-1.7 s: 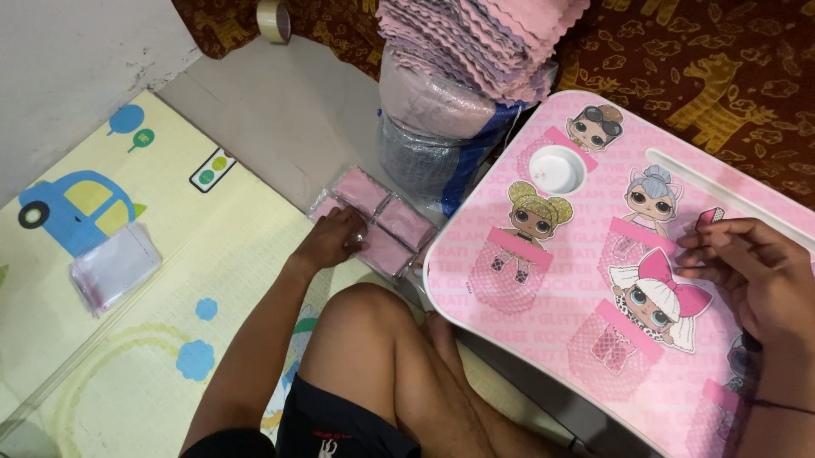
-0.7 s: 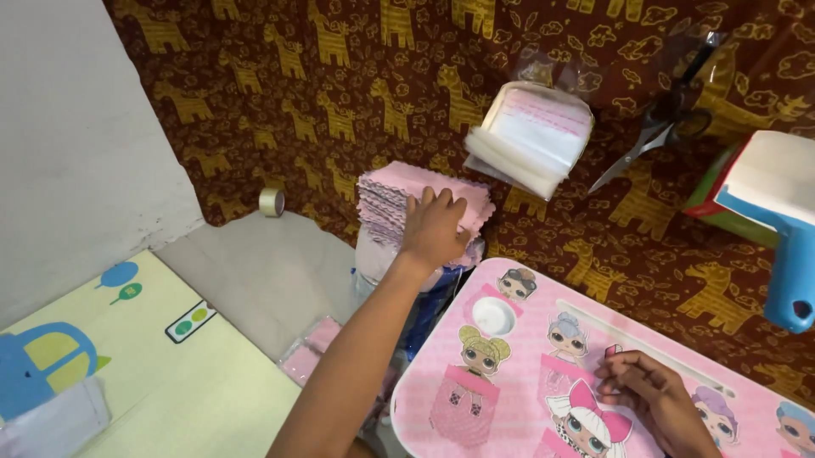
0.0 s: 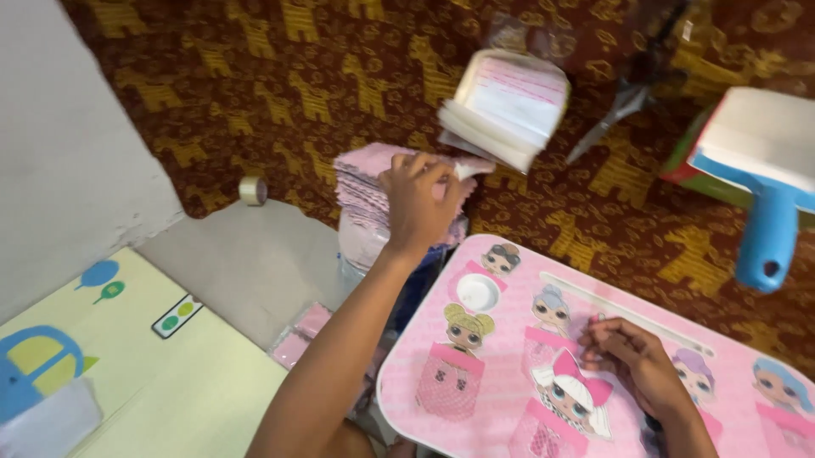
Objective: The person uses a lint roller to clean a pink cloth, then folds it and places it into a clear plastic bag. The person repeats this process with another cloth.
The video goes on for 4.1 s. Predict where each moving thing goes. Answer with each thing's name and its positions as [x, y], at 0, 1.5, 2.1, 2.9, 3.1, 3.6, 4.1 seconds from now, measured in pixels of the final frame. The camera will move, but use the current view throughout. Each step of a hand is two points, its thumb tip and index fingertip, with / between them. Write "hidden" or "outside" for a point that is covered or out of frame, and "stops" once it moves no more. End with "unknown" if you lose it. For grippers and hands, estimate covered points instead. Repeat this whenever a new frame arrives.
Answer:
pink cloth with zigzag edges: [430, 165] [593, 398] [584, 400] stops
lint roller with blue handle: [772, 193] [772, 193] [761, 198] [697, 354] [684, 410] [704, 431] [635, 395]
left hand: [459, 174]/[456, 180] [544, 328]/[548, 314] [535, 316]/[535, 312] [527, 314]/[534, 306] [534, 315]/[537, 312] [540, 327]/[545, 315] [539, 326]/[542, 315]
right hand: [600, 335]/[589, 332] [629, 372]/[637, 351] [766, 249]/[717, 245] [780, 342]/[762, 392] [743, 393]/[748, 440] [770, 420]/outside [684, 382]/[688, 422]

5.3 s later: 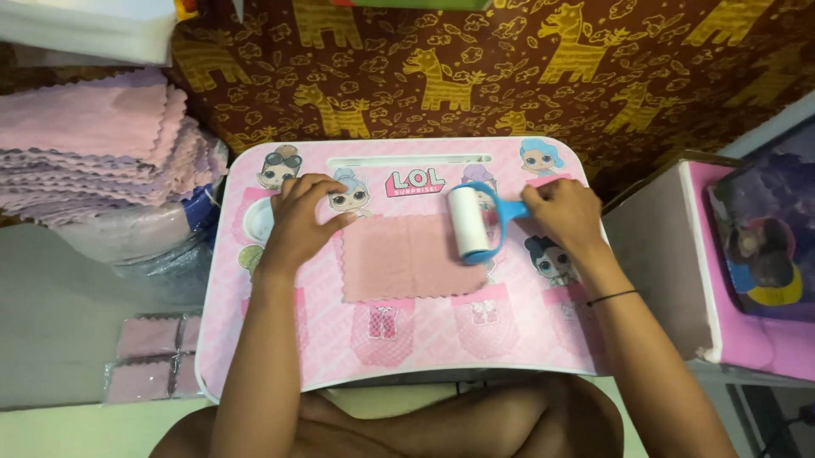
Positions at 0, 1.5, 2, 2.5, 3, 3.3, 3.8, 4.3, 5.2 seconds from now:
lint roller with blue handle: [493, 218] [518, 251] [507, 256] [392, 268] [427, 259] [511, 250] [472, 229] [362, 238] [518, 222]
left hand: [351, 220]/[346, 193] [353, 216]/[348, 199] [353, 220]/[348, 201] [349, 224]/[347, 206] [347, 223]/[347, 208] [346, 225]/[347, 211] [342, 219]/[347, 208] [308, 184]/[335, 176] [351, 222]/[350, 199]
right hand: [526, 190]/[538, 218] [559, 224]/[570, 247] [547, 227]/[557, 246] [425, 233]/[442, 249] [462, 226]/[477, 253] [554, 223]/[565, 248] [514, 198]/[529, 223] [399, 205]/[417, 227] [562, 193]/[578, 224]

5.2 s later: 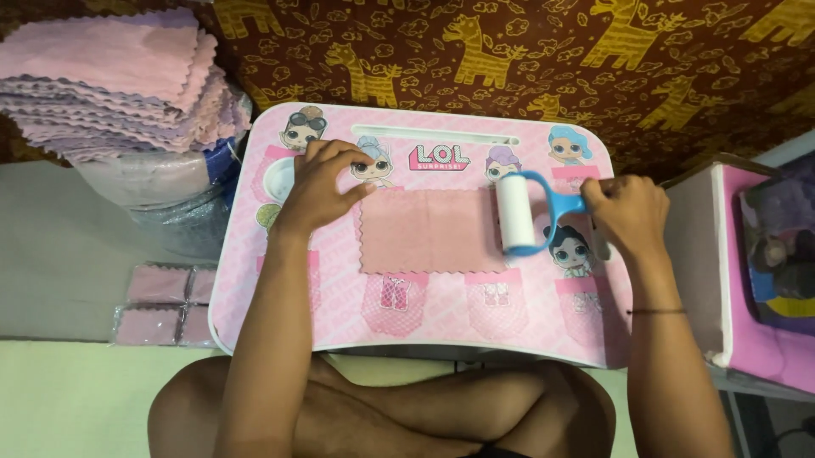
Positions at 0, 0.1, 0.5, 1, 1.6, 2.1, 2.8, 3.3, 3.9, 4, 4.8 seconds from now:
pink cloth with zigzag edges: [429, 230] [429, 230] [429, 230] [429, 230] [429, 230] [429, 230] [429, 230] [413, 229] [409, 236] stops
lint roller with blue handle: [540, 209] [532, 223] [425, 234] [445, 231] [540, 236] [508, 160] [503, 156] [503, 156] [507, 163] [509, 167] [476, 270]
left hand: [371, 191]/[372, 168] [370, 191]/[370, 169] [371, 189]/[371, 166] [368, 187]/[370, 163] [370, 189]/[371, 168] [372, 190]/[373, 168] [368, 185]/[370, 166] [373, 194]/[376, 175] [362, 213]/[372, 194] [362, 213]/[371, 197] [359, 211]/[358, 205]
right hand: [589, 184]/[600, 217] [581, 196]/[591, 227] [471, 210]/[481, 241] [489, 205]/[501, 234] [589, 214]/[599, 250] [547, 141]/[548, 180] [435, 238]/[430, 227] [430, 255]/[406, 227] [541, 192]/[543, 166] [541, 197]/[548, 175] [488, 319]/[496, 279]

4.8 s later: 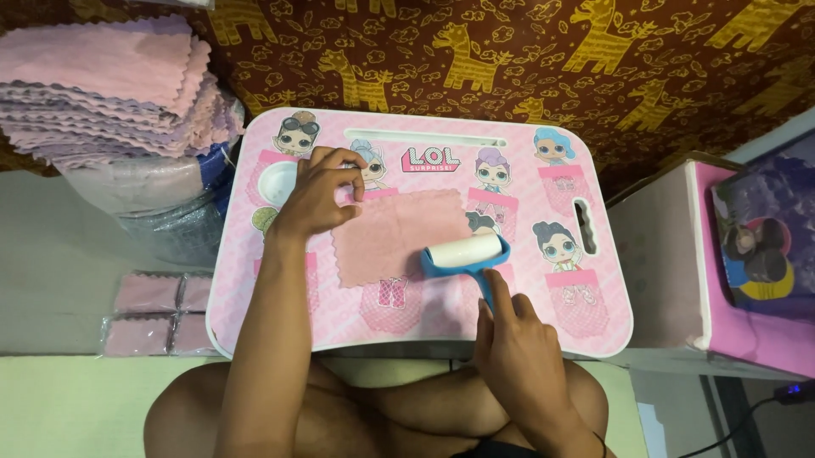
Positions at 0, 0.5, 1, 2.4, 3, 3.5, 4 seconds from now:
lint roller with blue handle: [470, 263] [444, 188] [473, 277] [400, 277] [376, 217] [392, 289] [359, 227]
left hand: [353, 211]/[352, 205] [356, 214]/[355, 205] [354, 212]/[352, 206] [335, 200]/[349, 184] [340, 199]/[349, 182] [334, 201]/[349, 184] [305, 153]/[328, 153]
right hand: [482, 312]/[489, 273] [454, 218]/[454, 192] [491, 323]/[494, 282] [410, 327]/[410, 277] [390, 281]/[381, 223] [410, 346]/[403, 294] [367, 285]/[364, 231]

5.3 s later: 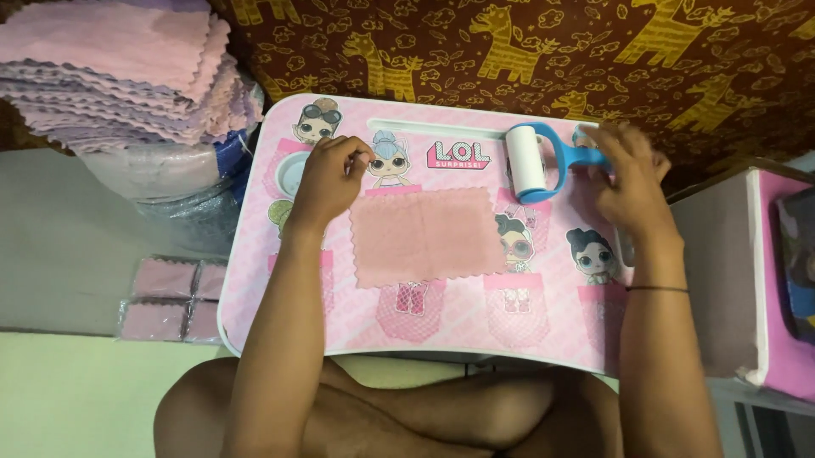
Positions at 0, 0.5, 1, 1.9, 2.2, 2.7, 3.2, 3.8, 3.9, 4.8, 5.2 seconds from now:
pink cloth with zigzag edges: [427, 237] [410, 220] [418, 210] [419, 224] [416, 223] [421, 241] [426, 236] stops
lint roller with blue handle: [551, 158] [553, 159] [553, 159] [553, 159] [553, 159] [553, 159] [553, 159] [442, 215] [431, 218] [501, 209] [441, 218]
left hand: [363, 156]/[371, 164] [363, 153]/[372, 156] [376, 218]/[379, 202] [383, 185]/[388, 190] [385, 188]/[382, 194] [389, 219]/[383, 215] [391, 197]/[379, 184] [389, 212]/[383, 183] [389, 212]/[382, 183] [387, 211]/[381, 184] [370, 165]/[377, 180]
right hand: [593, 178]/[581, 135] [427, 228]/[434, 204] [461, 208]/[450, 197] [467, 199]/[462, 200] [459, 207]/[453, 193] [434, 250]/[422, 240] [592, 173]/[584, 125] [465, 214]/[461, 192] [457, 218]/[453, 203] [528, 212]/[513, 199] [477, 222]/[455, 205]

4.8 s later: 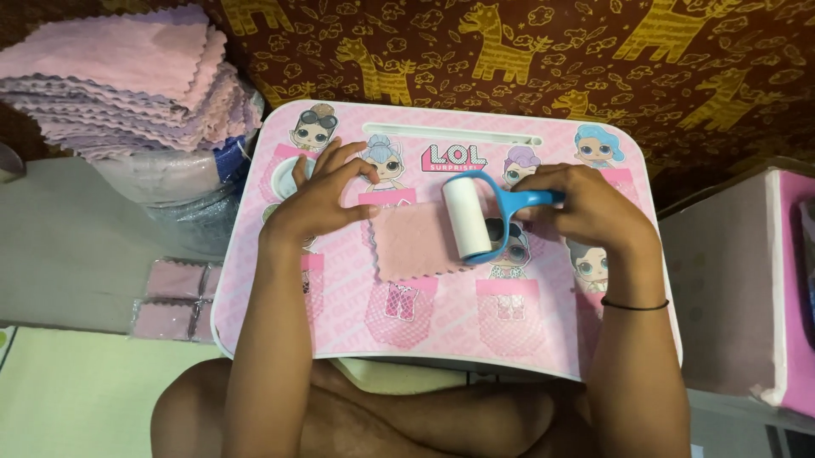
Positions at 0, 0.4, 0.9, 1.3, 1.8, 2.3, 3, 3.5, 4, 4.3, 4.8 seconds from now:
lint roller with blue handle: [493, 211] [431, 221] [401, 227] [396, 227] [490, 211] [492, 238] [498, 227] [492, 209] [449, 272] [428, 209] [458, 281]
left hand: [378, 214]/[373, 187] [360, 168]/[369, 183] [360, 164]/[373, 183] [363, 165]/[372, 182] [380, 216]/[374, 187] [373, 216]/[371, 192] [376, 219]/[375, 190] [366, 212]/[357, 215] [367, 220]/[364, 211] stops
right hand: [520, 214]/[505, 201] [467, 225]/[446, 207] [442, 233]/[414, 215] [443, 237]/[410, 218] [522, 225]/[504, 210] [532, 249]/[513, 228] [523, 240]/[516, 226] [527, 235]/[531, 206] [457, 321]/[462, 272] [436, 242]/[441, 205] [474, 336]/[475, 288]

